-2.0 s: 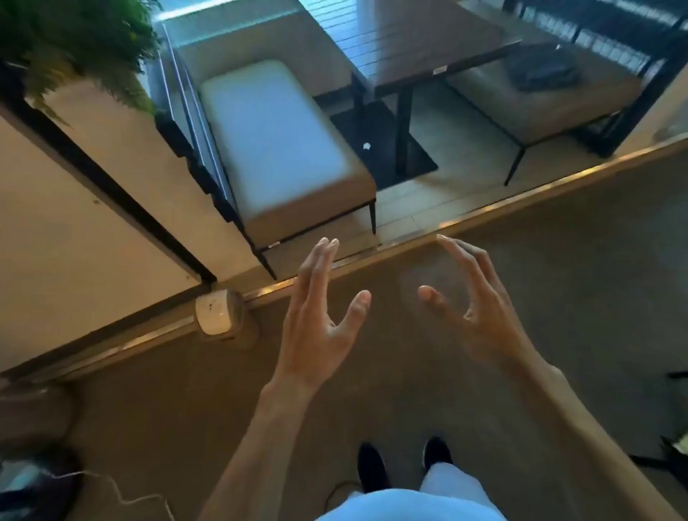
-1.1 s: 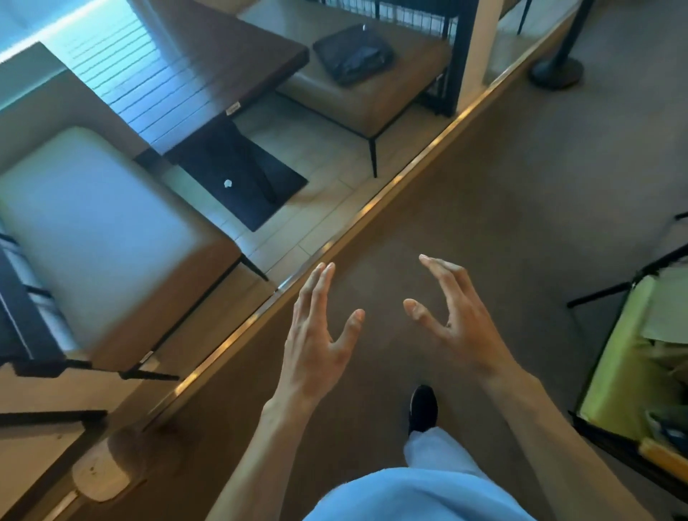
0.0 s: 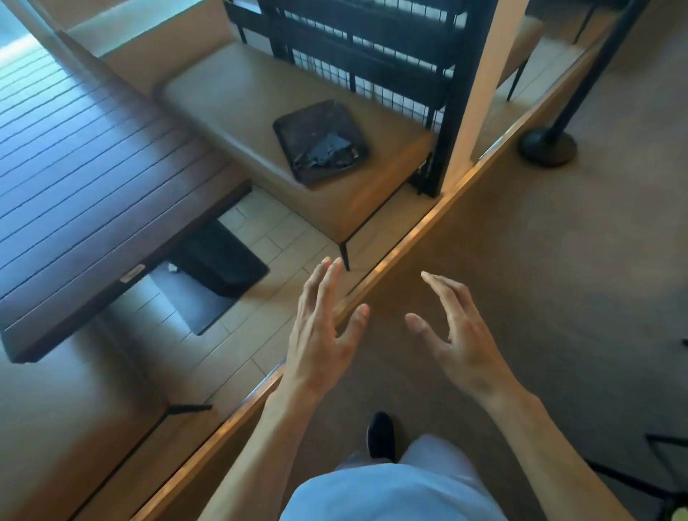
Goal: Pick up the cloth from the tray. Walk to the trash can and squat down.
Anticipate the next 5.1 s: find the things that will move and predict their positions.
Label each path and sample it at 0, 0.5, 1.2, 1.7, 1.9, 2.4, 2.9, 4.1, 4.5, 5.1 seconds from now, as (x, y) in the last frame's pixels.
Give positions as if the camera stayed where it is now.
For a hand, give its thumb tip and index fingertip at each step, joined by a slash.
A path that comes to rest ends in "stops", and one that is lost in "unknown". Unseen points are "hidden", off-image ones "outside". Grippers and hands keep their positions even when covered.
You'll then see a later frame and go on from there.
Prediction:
blue cloth: (328, 154) (328, 154) (328, 154) (328, 154) (328, 154) (322, 150) (328, 158) (339, 77) (346, 57) (293, 159)
left hand: (367, 306)/(339, 257) (374, 185)/(351, 151) (367, 98)/(347, 80) (343, 119)/(333, 115) (346, 128)/(341, 124) (340, 136)/(337, 144) (308, 148)/(301, 146) (310, 62)/(313, 69) (318, 31)/(318, 43) (257, 147)/(254, 154)
right hand: (411, 315)/(423, 271) (415, 176)/(421, 155) (389, 83)/(388, 73) (354, 103)/(351, 103) (350, 114)/(344, 114) (336, 128)/(329, 127) (332, 133)/(333, 131) (349, 37)/(344, 36) (349, 2)/(344, 1) (280, 103)/(272, 105)

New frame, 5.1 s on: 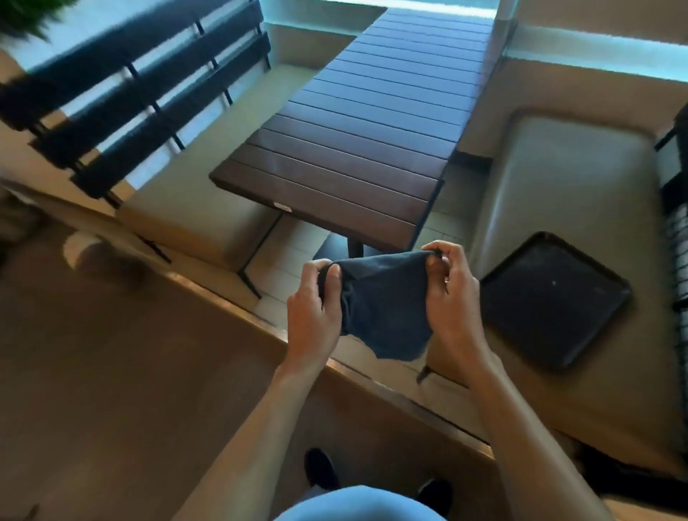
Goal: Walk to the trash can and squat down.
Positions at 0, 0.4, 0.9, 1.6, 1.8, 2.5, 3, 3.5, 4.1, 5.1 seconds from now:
blue cloth: (385, 300) (255, 310) (152, 289) (58, 253) (20, 250) outside outside outside outside outside
left hand: (337, 267)/(338, 265) (179, 283)/(187, 285) (66, 272)/(73, 274) outside outside outside outside outside outside outside
right hand: (431, 259)/(423, 252) (270, 262)/(265, 257) (149, 245)/(140, 236) (41, 205)/(28, 199) outside outside outside outside outside outside

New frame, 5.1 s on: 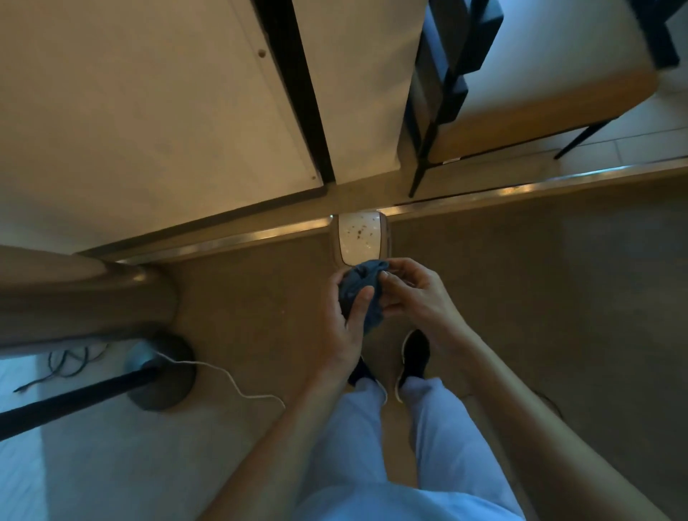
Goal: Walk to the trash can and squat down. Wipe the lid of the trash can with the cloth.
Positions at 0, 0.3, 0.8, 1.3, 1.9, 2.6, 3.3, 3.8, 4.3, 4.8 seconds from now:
blue cloth: (361, 290) (353, 279) (340, 266) (331, 233) (343, 244) (342, 213) (341, 234) (344, 221) (342, 213) (342, 215)
left hand: (367, 291)/(354, 271) (348, 275)/(346, 263) (335, 258)/(329, 253) (331, 231)/(325, 225) (346, 251)/(338, 241) (340, 207)/(342, 209) (338, 235)/(333, 224) (340, 220)/(338, 213) (338, 208)/(338, 206) (337, 211)/(339, 211)
right hand: (381, 275)/(375, 268) (364, 269)/(361, 263) (346, 258)/(343, 250) (369, 222)/(368, 215) stops

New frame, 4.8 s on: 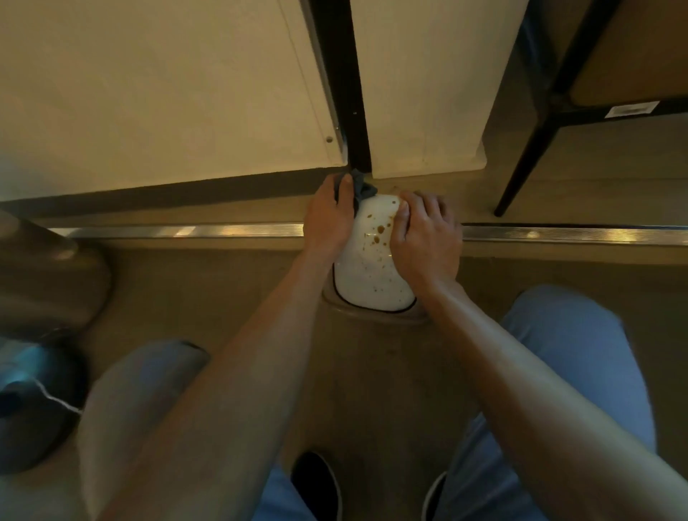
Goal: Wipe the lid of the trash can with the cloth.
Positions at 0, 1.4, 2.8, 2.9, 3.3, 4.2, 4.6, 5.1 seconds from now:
blue cloth: (356, 191) (346, 207) (353, 204) (350, 206) (351, 196) (354, 183) (361, 185) (360, 207)
left hand: (345, 177)/(351, 185) (345, 195)/(339, 185) (353, 197)/(350, 189) (347, 195)/(344, 190) (356, 186)/(350, 187) (368, 179)/(357, 182) (375, 182)/(364, 182) (371, 207)/(359, 195)

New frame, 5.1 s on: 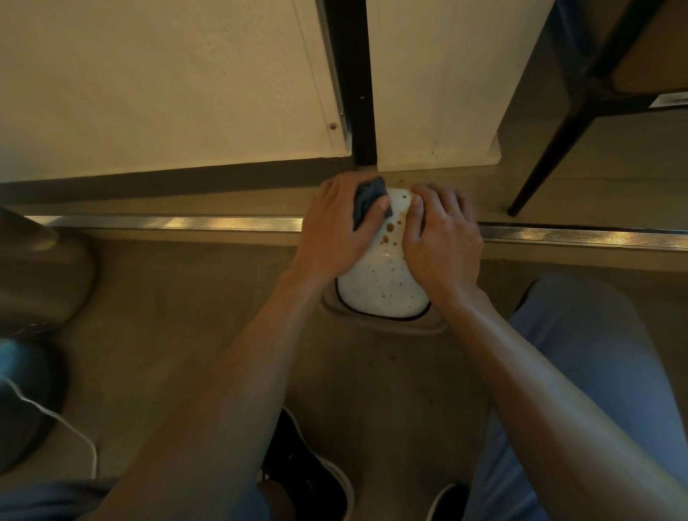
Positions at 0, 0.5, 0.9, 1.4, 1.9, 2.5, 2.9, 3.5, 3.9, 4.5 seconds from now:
blue cloth: (369, 200) (357, 195) (359, 199) (361, 179) (369, 175) (378, 204) (383, 195) (361, 233) (368, 235) (358, 250)
left hand: (382, 201)/(368, 186) (366, 191)/(355, 180) (364, 199)/(357, 183) (369, 174)/(362, 170) (376, 167)/(370, 166) (385, 211)/(375, 191) (390, 197)/(380, 179) (376, 249)/(365, 221) (385, 254)/(371, 223) (374, 268)/(360, 238)

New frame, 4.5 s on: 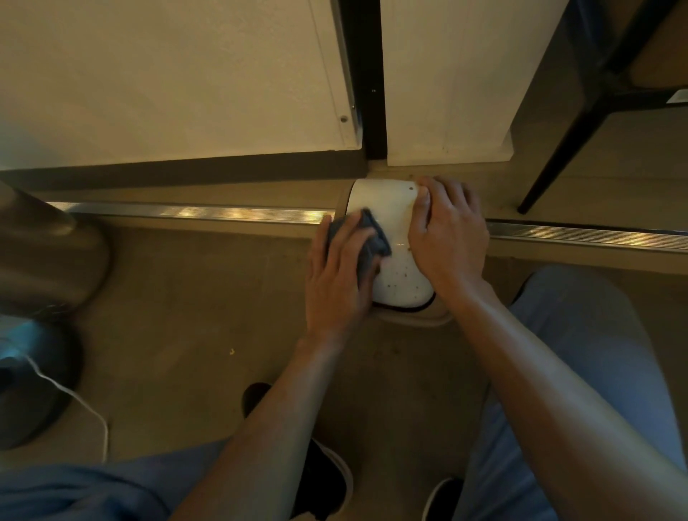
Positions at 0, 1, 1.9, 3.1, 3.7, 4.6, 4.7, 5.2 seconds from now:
blue cloth: (363, 242) (367, 188) (392, 162) (382, 174) (384, 162) (387, 163) (400, 172) (377, 208)
left hand: (379, 260)/(366, 229) (371, 189)/(355, 171) (399, 163)/(387, 159) (388, 176)/(380, 164) (393, 165)/(384, 169) (392, 162)/(379, 159) (406, 173)/(394, 160) (383, 222)/(376, 195)

